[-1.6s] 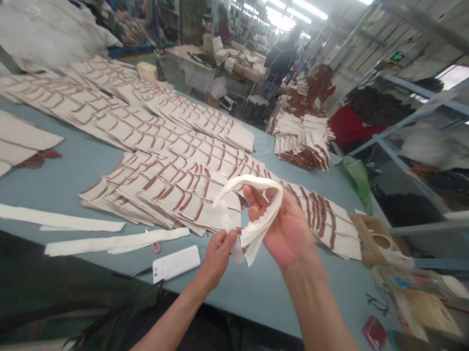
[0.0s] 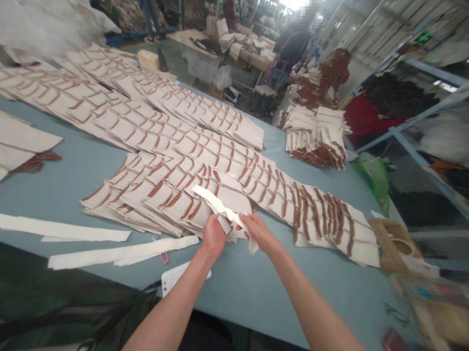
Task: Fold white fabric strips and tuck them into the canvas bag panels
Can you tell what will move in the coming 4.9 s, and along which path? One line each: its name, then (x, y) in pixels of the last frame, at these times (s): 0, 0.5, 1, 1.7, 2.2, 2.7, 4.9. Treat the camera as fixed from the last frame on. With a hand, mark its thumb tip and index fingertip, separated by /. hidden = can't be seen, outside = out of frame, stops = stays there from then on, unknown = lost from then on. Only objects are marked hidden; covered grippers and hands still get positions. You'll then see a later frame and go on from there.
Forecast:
bunch of white fabric strips: (226, 213) (225, 215) (224, 220) (230, 224) (238, 220) (235, 227) (123, 198)
left hand: (219, 206)/(227, 208) (220, 206)/(228, 208) (221, 214)/(228, 214) (236, 223)/(238, 215) (241, 248)/(250, 239) (234, 258)/(243, 254) (147, 251)/(163, 255)
right hand: (237, 213)/(236, 225) (234, 223)/(236, 231) (234, 232)/(233, 233) (251, 233)/(234, 240) (252, 206)/(233, 211) (238, 230)/(229, 222) (140, 191)/(144, 187)

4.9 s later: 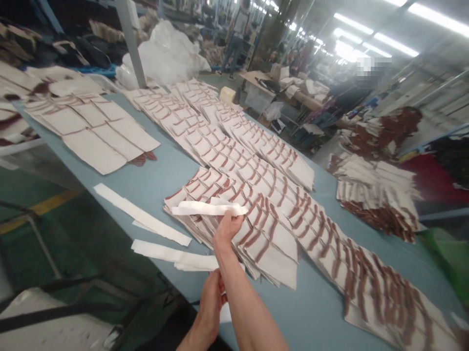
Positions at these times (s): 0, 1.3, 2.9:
bunch of white fabric strips: (210, 209) (228, 214) (231, 213)
left hand: (225, 267)/(230, 274) (235, 274)/(233, 279) (220, 200)/(220, 204)
right hand: (224, 207)/(226, 203) (238, 220)/(237, 230) (246, 219)/(239, 226)

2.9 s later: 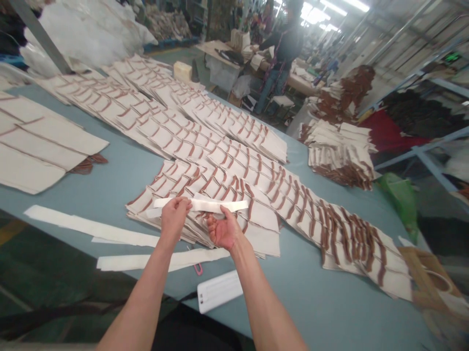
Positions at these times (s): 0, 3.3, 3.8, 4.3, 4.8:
left hand: (187, 195)/(188, 199) outside outside outside outside
right hand: (220, 208)/(211, 216) outside outside outside unknown

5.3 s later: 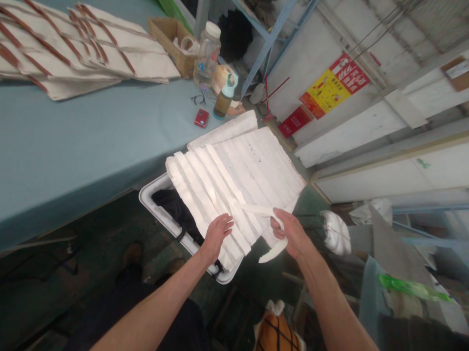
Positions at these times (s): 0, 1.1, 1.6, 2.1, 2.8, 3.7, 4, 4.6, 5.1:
bunch of white fabric strips: (241, 201) (242, 201) (246, 206) (247, 209) (249, 213) (249, 213) (251, 216) (251, 212) (253, 197)
left hand: (228, 214)/(230, 215) (234, 195)/(232, 197) (239, 202)/(237, 205) (241, 206)/(240, 209) (246, 213)/(246, 217) (250, 218)/(247, 220) (253, 221)/(251, 223) (254, 213)/(253, 218) (254, 191)/(255, 198)
right hand: (270, 209)/(276, 220) (277, 212)/(280, 227) (274, 221)/(276, 237) (274, 227)/(276, 242) (274, 235)/(276, 250) (274, 235)/(274, 250) (274, 236)/(274, 251) (277, 239)/(275, 254) (272, 233)/(267, 247)

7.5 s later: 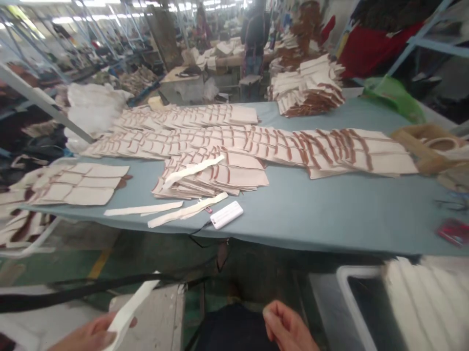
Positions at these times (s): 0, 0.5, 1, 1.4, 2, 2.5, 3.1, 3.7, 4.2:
bunch of white fabric strips: hidden (75, 272) (115, 254) (133, 236) (151, 227) (152, 210) (162, 187) (163, 174) (160, 172)
right hand: (266, 307)/(270, 332) (254, 230)/(263, 250) (189, 210)/(202, 221) (156, 203)/(157, 217) (159, 212)/(159, 214) (160, 198)/(160, 200) (164, 181)/(165, 181) (166, 171)/(168, 172) (164, 170)/(165, 168)

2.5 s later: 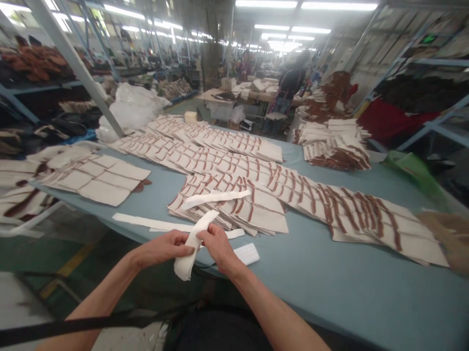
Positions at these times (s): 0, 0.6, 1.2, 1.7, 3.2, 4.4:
bunch of white fabric strips: (189, 249) (205, 224) (210, 211) (208, 208) (265, 244) (287, 253)
left hand: (198, 250)/(193, 256) (207, 231)/(206, 222) (208, 220)/(210, 218) (206, 213)/(215, 214) (259, 244)/(255, 247) (273, 313)/(273, 322)
right hand: (199, 235)/(197, 236) (210, 219)/(207, 216) (215, 209)/(214, 208) (212, 207)/(211, 204) (301, 242)/(298, 244) (315, 263)/(311, 265)

